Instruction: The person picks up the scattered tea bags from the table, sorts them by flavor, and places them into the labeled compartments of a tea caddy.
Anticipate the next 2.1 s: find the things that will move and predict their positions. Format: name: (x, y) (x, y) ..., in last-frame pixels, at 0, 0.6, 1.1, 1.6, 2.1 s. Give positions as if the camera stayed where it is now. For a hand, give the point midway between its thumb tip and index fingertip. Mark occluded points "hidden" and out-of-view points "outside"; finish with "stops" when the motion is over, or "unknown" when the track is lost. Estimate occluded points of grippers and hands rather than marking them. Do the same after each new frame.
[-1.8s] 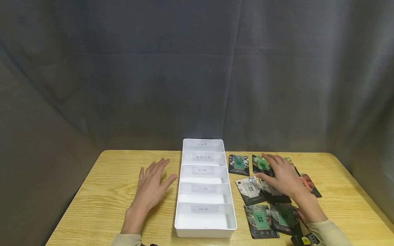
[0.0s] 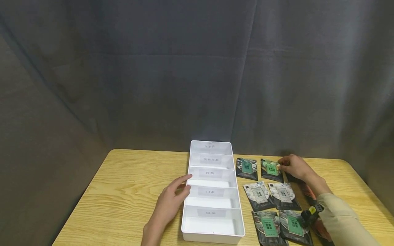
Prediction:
light green and black tea bag: (272, 170) (271, 170) (273, 164) (272, 156) (262, 145)
right hand: (274, 163) (273, 162) (276, 154) (277, 149) (270, 139)

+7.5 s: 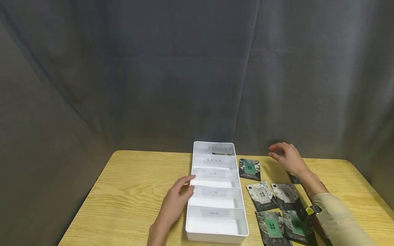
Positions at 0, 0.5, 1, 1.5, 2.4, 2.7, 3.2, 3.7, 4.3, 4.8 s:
light green and black tea bag: (295, 178) (295, 178) (295, 178) (295, 178) (297, 172) (297, 173) (289, 166) (276, 153) (263, 144) (249, 140)
right hand: (266, 150) (276, 152) (287, 157) (292, 160) (295, 164) (297, 164) (293, 156) (284, 145) (271, 138) (260, 134)

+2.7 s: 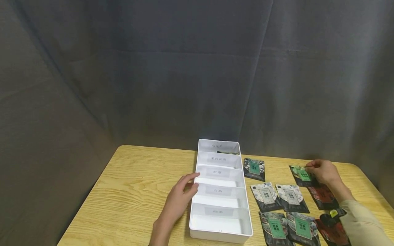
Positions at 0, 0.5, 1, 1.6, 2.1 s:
light green and black tea bag: (303, 175) (296, 168) (284, 154) (271, 145) (257, 140)
right hand: (302, 166) (299, 158) (291, 146) (278, 138) (266, 134)

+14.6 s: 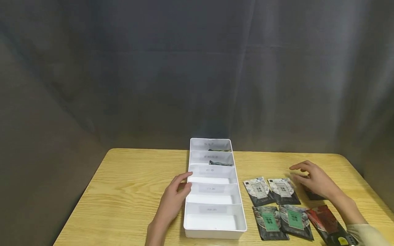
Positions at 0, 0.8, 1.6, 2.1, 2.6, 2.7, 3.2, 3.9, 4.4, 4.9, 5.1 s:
red and black tea bag: (313, 193) (313, 193) (313, 187) (313, 184) (311, 175) (310, 173) (303, 168) (287, 163) (275, 162) (260, 162) (251, 162)
right hand: (286, 170) (298, 176) (305, 176) (306, 174) (308, 166) (309, 165) (303, 160) (288, 157) (278, 156) (263, 156) (256, 156)

